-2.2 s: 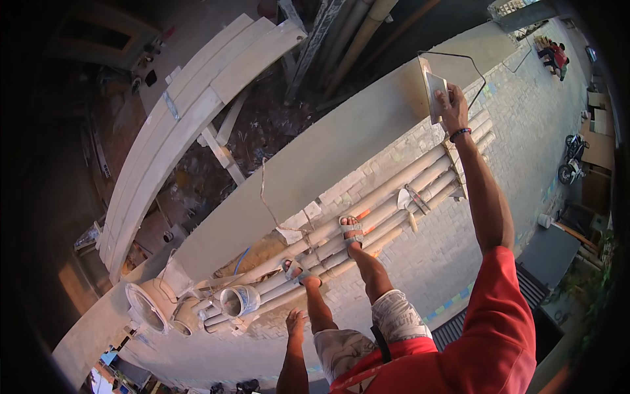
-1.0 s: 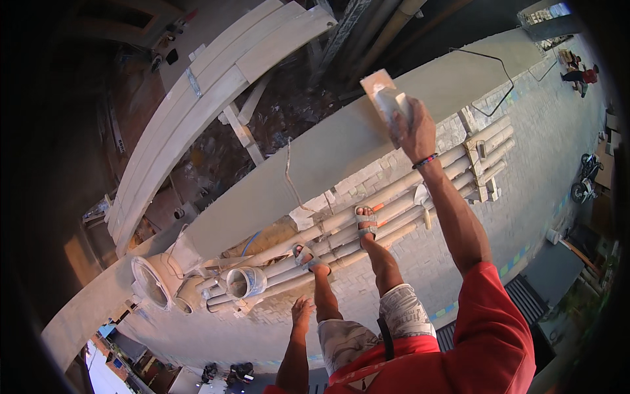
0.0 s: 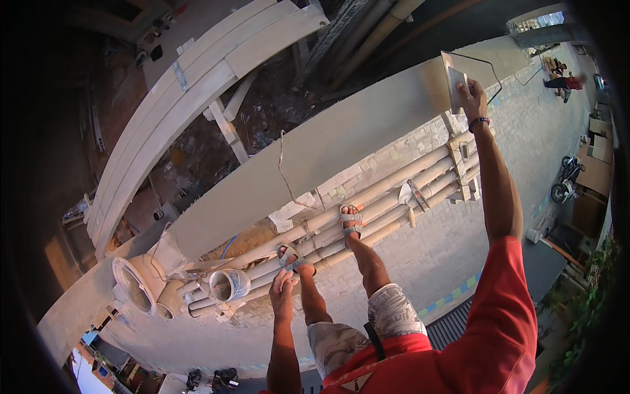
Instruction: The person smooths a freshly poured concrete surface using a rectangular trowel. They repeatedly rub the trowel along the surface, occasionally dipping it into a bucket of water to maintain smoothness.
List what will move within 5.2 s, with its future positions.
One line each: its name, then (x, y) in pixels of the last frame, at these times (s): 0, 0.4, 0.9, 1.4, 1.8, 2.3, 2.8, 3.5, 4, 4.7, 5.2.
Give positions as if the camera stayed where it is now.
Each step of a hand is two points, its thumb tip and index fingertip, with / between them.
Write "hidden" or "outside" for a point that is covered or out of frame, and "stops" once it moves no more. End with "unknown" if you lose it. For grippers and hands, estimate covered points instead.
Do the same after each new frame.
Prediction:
rectangular trowel: (454, 83) (372, 118) (441, 83) (422, 108) (330, 133) (380, 151) (308, 134) (427, 90) (329, 132) (421, 173) (305, 174)
left hand: (288, 279)/(285, 270) (301, 264)/(299, 251) (282, 235)/(269, 219) (317, 198)/(288, 182) (310, 201)/(287, 181) (329, 191)/(314, 170) (292, 197)/(289, 185) (291, 200)/(284, 188) (301, 206)/(293, 189) (356, 203)/(333, 176) (286, 305)/(280, 297)
right hand: (459, 82)/(464, 79) (388, 128)/(393, 112) (447, 83)/(455, 77) (429, 109)/(437, 104) (345, 141)/(351, 127) (389, 154)/(400, 140) (312, 152)/(324, 140) (434, 89)/(447, 86) (343, 138)/(351, 124) (437, 181)/(426, 174) (307, 190)/(321, 172)

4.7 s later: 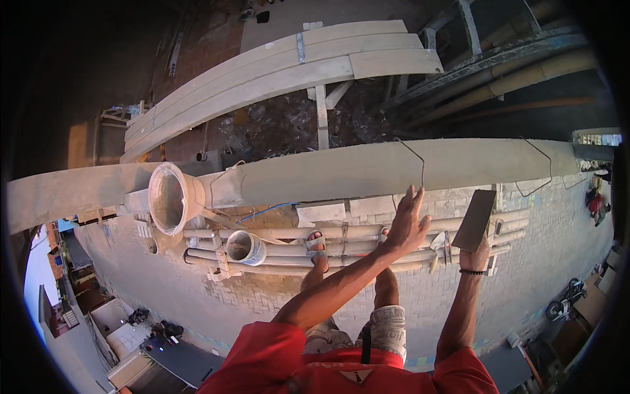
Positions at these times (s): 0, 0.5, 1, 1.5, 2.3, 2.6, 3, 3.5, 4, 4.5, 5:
rectangular trowel: (474, 221) (393, 180) (384, 164) (396, 163) (361, 169) (280, 172) (262, 174) (376, 165) (262, 182) (318, 172) (255, 184)
left hand: (427, 219)/(419, 190) (299, 286)/(295, 277) (296, 286)/(292, 276) (279, 285)/(277, 277) (275, 295)/(272, 287) (276, 293)/(273, 286) (274, 292)/(272, 286) (271, 291)/(269, 285) (272, 286)/(271, 280) (271, 289)/(270, 283) (283, 286)/(282, 279)
right hand: (484, 231)/(477, 223) (389, 193)/(406, 184) (382, 172)/(397, 162) (390, 172)/(406, 164) (356, 176)/(372, 171) (283, 184)/(297, 172) (267, 189)/(272, 174) (368, 177)/(386, 170) (261, 196)/(268, 182) (309, 181)/(323, 170) (259, 197)/(263, 183)

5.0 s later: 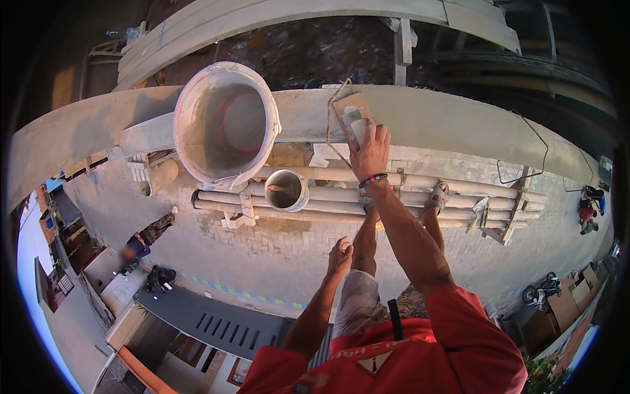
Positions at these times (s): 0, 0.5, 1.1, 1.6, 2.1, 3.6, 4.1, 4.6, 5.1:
rectangular trowel: (354, 120) (380, 106) (480, 103) (397, 75) (407, 77) (436, 113) (411, 108) (507, 149) (486, 127)
left hand: (350, 245)/(345, 236) (341, 248)/(337, 240) (369, 246)/(363, 236) (375, 251)/(372, 244) (378, 251)/(374, 243) (371, 240)/(368, 231) (367, 238)/(364, 231) stops
right hand: (357, 138)/(370, 120) (381, 126)/(398, 110) (487, 104)/(494, 93) (399, 58)/(395, 60) (410, 62)/(403, 62) (431, 124)/(447, 111) (415, 127)/(428, 109) (508, 152)/(518, 150) (484, 134)/(496, 128)

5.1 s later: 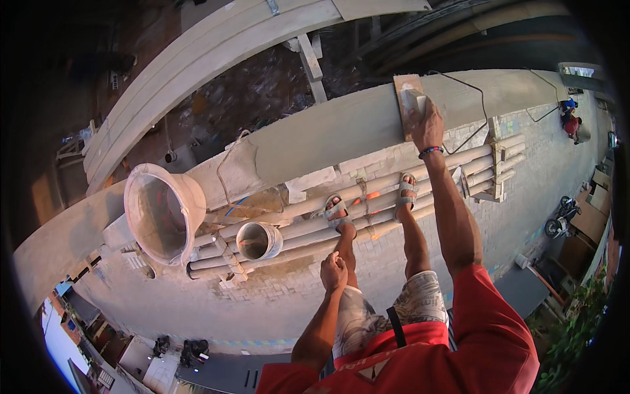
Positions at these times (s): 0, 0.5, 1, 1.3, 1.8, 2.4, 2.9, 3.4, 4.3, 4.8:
rectangular trowel: (411, 104) (440, 108) (283, 144) (306, 129) (436, 102) (356, 120) (443, 125) (305, 129) (367, 147) (491, 177)
left hand: (340, 259)/(336, 252) (339, 258)/(336, 252) (340, 257)/(336, 251) (340, 259)/(335, 252) (340, 260)/(335, 253) (339, 258)/(335, 251) (339, 258)/(335, 251) (340, 258)/(336, 251) (337, 258)/(334, 251) (402, 196)/(400, 180)
right hand: (411, 112)/(423, 99) (435, 114)/(448, 107) (303, 156)/(311, 133) (311, 148)/(323, 127) (430, 108)/(444, 96) (363, 136)/(374, 118) (443, 130)/(453, 121) (317, 145)/(325, 122) (383, 154)/(367, 148) (495, 184)/(490, 173)

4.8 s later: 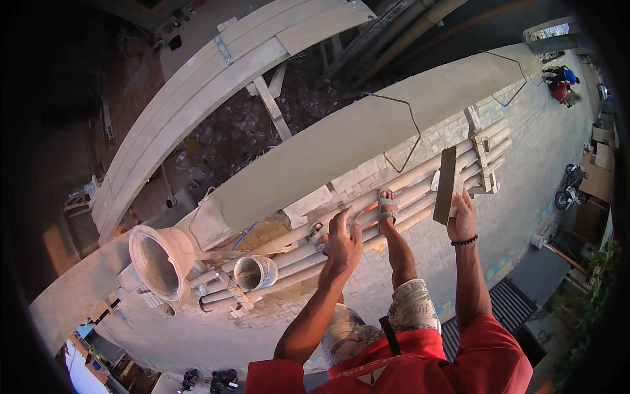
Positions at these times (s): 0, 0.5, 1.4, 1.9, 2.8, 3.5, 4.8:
rectangular trowel: (447, 185) (410, 109) (438, 83) (486, 78) (413, 112) (370, 179) (338, 164)
left hand: (355, 222)/(350, 208) (394, 154)/(371, 127) (376, 195)/(352, 182) (357, 272)/(347, 261) (372, 234)/(355, 222) (382, 241)/(370, 221) (329, 275)/(313, 264)
right hand: (452, 192)/(447, 180) (414, 120)/(426, 107) (443, 97)/(452, 84) (483, 79)/(493, 77) (427, 112)/(427, 102) (384, 192)/(394, 174) (345, 177)/(356, 163)

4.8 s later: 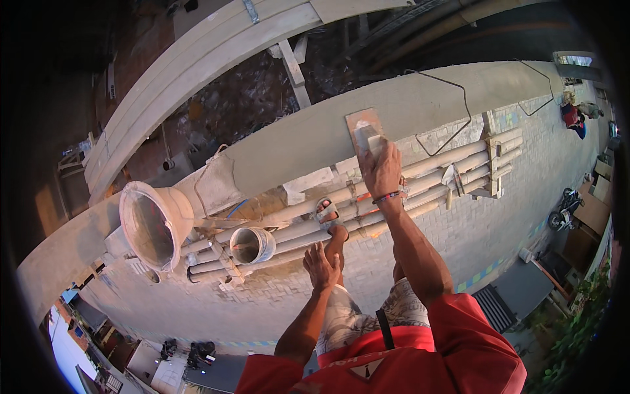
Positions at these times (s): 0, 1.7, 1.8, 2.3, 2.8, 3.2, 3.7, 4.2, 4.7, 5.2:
rectangular trowel: (367, 138) (350, 113) (284, 139) (397, 102) (379, 209) (450, 203) (478, 211) (478, 216) (478, 223) (488, 205)
left hand: (336, 256)/(319, 243) (336, 258)/(319, 248) (334, 259)/(317, 249) (333, 258)/(317, 248) (325, 256)/(310, 246) (287, 262)/(280, 259) (301, 269)/(300, 265) (286, 262)/(287, 261) (303, 252)/(296, 247) (316, 262)/(310, 256)
right hand: (373, 152)/(386, 140) (350, 121)/(366, 113) (291, 153)/(304, 137) (394, 111)/(409, 102) (387, 209)/(397, 195) (454, 199)/(455, 197) (489, 209)/(482, 207) (487, 217)/(481, 216) (483, 225)/(482, 223) (494, 208)/(492, 207)

